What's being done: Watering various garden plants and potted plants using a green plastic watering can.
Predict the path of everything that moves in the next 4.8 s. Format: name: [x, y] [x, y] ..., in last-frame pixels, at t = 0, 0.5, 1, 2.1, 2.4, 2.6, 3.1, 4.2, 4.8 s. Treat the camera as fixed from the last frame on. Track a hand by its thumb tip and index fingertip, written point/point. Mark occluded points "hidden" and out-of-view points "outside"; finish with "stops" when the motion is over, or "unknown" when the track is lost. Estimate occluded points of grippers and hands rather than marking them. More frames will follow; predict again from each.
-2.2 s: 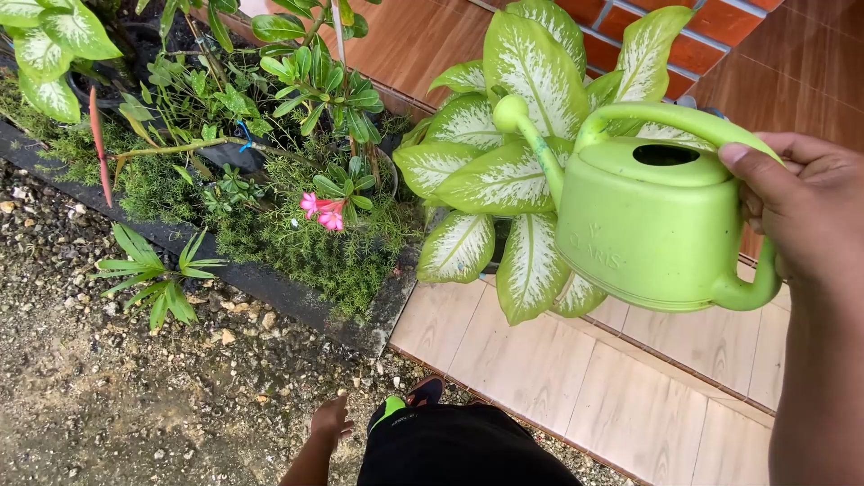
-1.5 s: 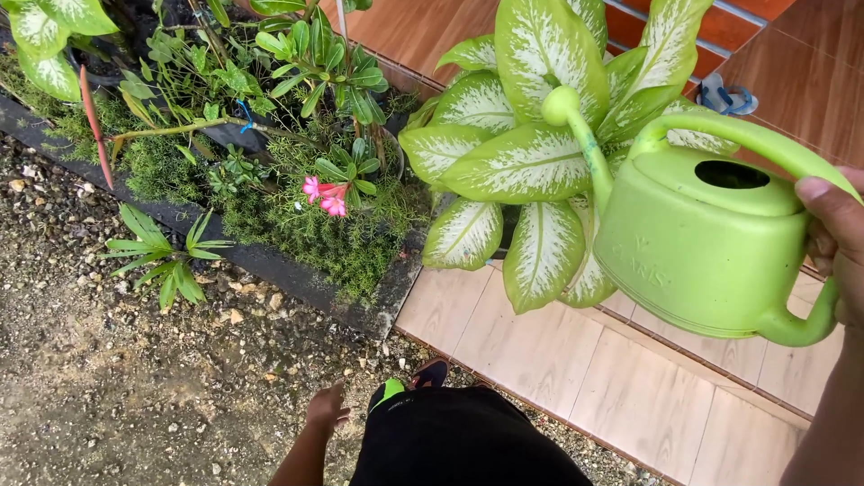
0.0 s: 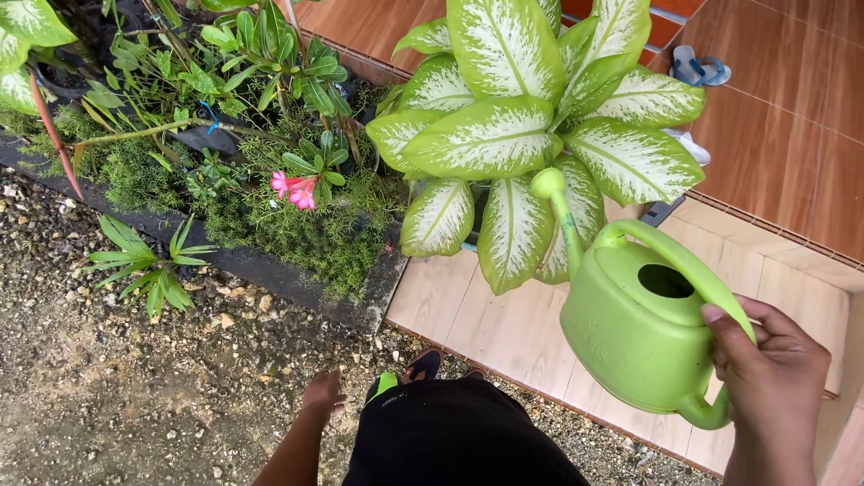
green plastic watering can: [641, 324] [549, 321] [487, 276] [523, 282] [521, 279] [519, 280] [513, 281] [406, 275] [383, 240]
left hand: [337, 369]/[327, 374] [351, 415]/[350, 423] [266, 445]/[272, 451] outside outside outside outside [263, 465]/[269, 471] [222, 485]/outside
right hand: [709, 305]/[727, 299] [590, 295]/[596, 293] [513, 240]/[528, 245] [543, 244]/[553, 254] [544, 244]/[553, 254] [539, 246]/[552, 254] [533, 253]/[542, 262] [434, 242]/[443, 252] [404, 205]/[413, 221]

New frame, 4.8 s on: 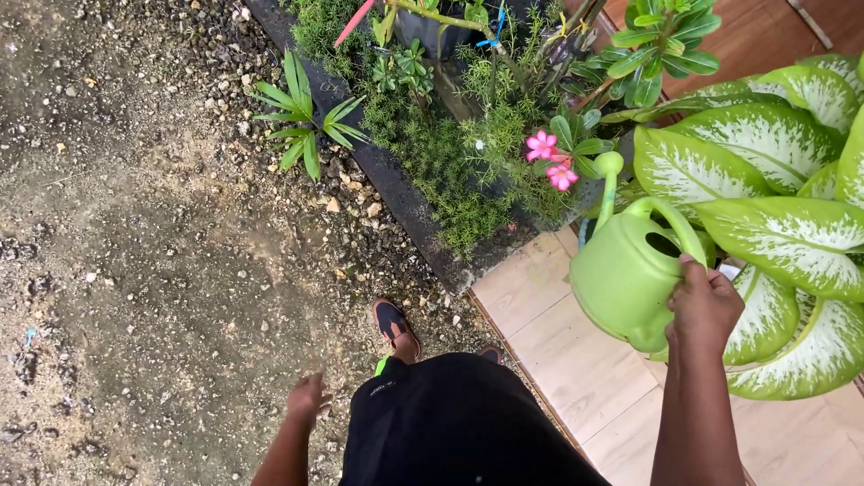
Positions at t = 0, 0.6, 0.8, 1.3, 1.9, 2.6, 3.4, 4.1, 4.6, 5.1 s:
green plastic watering can: [632, 274] [631, 255] [654, 255] [651, 266] [549, 318] [517, 284] [497, 274] [480, 299] [458, 309] [448, 295]
left hand: [319, 371]/[319, 381] [315, 332]/[316, 337] [316, 344]/[317, 351] [312, 356]/[313, 365] [284, 353]/[281, 361] [291, 397]/[290, 405] [275, 403]/[277, 409] [241, 319]/[242, 331] [215, 335]/[212, 347] [290, 269]/[288, 277]
right hand: [684, 257]/[692, 282] [695, 239]/[697, 253] [725, 238]/[727, 253] [735, 250]/[736, 271] [583, 301]/[587, 313] [526, 271]/[533, 277] [509, 285]/[510, 273] [493, 294]/[498, 299] [475, 303]/[477, 317] [466, 290]/[463, 307]

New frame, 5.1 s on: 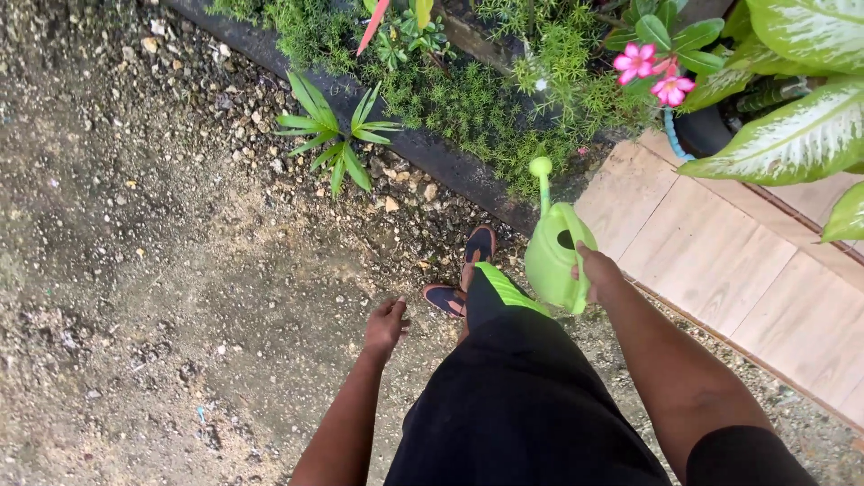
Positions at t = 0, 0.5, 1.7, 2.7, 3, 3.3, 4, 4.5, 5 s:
green plastic watering can: [559, 257] [575, 240] [490, 179] [460, 165] [462, 155] [461, 143] [437, 149] [453, 146] [463, 156]
left hand: [403, 296]/[401, 301] [349, 283]/[345, 287] [492, 187]/[478, 187] [468, 155]/[458, 158] [473, 146]/[461, 151] [479, 143]/[462, 141] [446, 128]/[438, 135] [465, 126]/[455, 133] [476, 133]/[466, 140]
right hand: [579, 246]/[578, 262] [594, 228]/[598, 251] [500, 178]/[486, 192] [517, 209]/[514, 210] [551, 290]/[548, 297] [550, 305]/[545, 311] [558, 299]/[554, 302] [561, 318]/[557, 322] [555, 333]/[551, 338]

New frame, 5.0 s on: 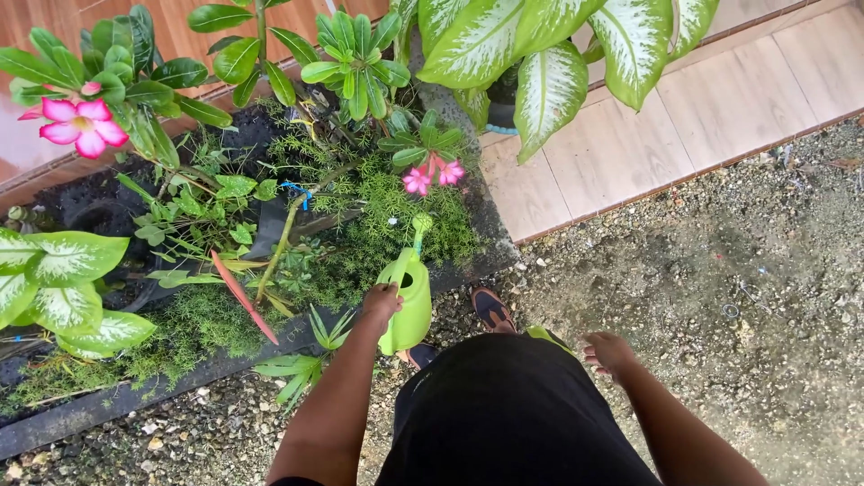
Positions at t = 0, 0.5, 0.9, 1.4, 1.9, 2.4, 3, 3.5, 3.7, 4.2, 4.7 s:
green plastic watering can: [404, 300] [386, 311] [377, 318] [399, 295] [394, 291] [366, 313] [390, 324] [398, 330] [394, 338] [383, 353] [379, 348]
left hand: [394, 281]/[394, 288] [373, 294]/[373, 302] [365, 299]/[365, 307] [386, 277]/[387, 285] [383, 272]/[384, 278] [360, 297]/[360, 301] [382, 311]/[382, 313] [398, 322]/[396, 322] [392, 331]/[390, 332] [379, 348]/[381, 348] [398, 349]/[400, 340]
right hand: [586, 334]/[590, 335] [585, 321]/[589, 323] [571, 315]/[576, 316] [587, 331]/[592, 333] [597, 345]/[604, 347] [574, 331]/[582, 331] [570, 341]/[577, 339] [569, 326]/[574, 326] [562, 317]/[567, 317] [415, 324]/[416, 325] [388, 332]/[404, 339]

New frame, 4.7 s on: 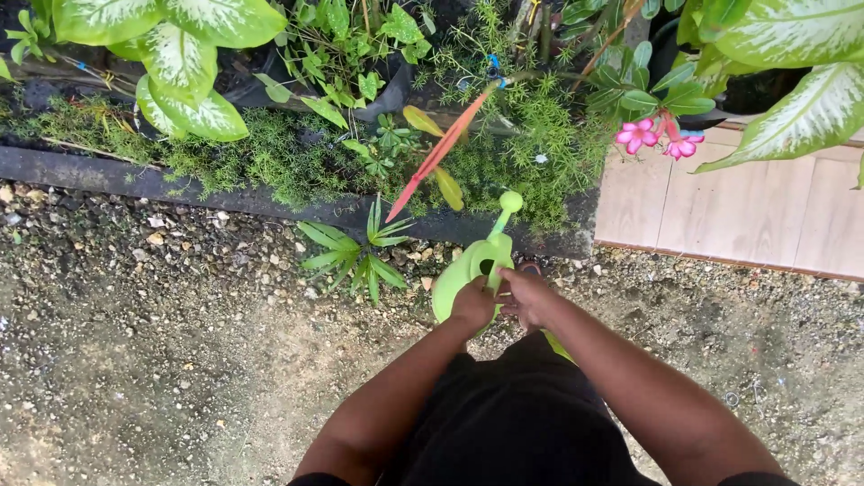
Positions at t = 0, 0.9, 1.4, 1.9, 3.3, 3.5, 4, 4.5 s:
green plastic watering can: [471, 279] [447, 294] [419, 300] [433, 298] [450, 272] [446, 270] [424, 257] [400, 275]
left hand: [491, 291]/[488, 281] [455, 304]/[452, 289] [420, 308]/[408, 293] [435, 306]/[421, 290] [449, 279]/[445, 266] [442, 277]/[442, 265] [408, 273]/[417, 261] [387, 282]/[397, 267]
right hand: [498, 272]/[499, 284] [453, 284]/[460, 285] [411, 293]/[416, 288] [427, 291]/[427, 294] [445, 253]/[444, 255] [443, 249]/[442, 256] [452, 241]/[454, 247] [413, 258]/[415, 262]

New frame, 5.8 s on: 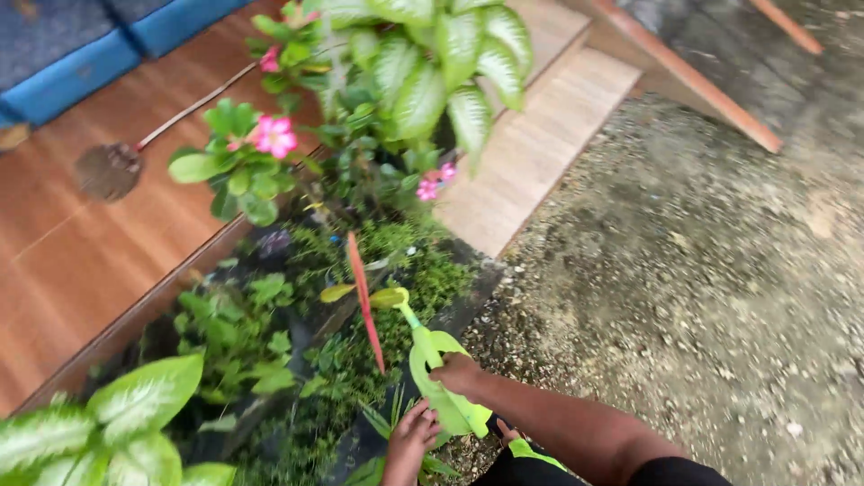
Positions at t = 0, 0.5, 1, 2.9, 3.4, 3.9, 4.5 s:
green plastic watering can: [447, 378] [413, 412] [387, 451] hidden hidden hidden [365, 404]
left hand: [427, 409]/[427, 399] [395, 416]/[394, 408] [365, 458]/[370, 446] outside outside outside outside
right hand: [430, 376]/[440, 370] [394, 411]/[400, 412] [362, 447]/[374, 454] unknown

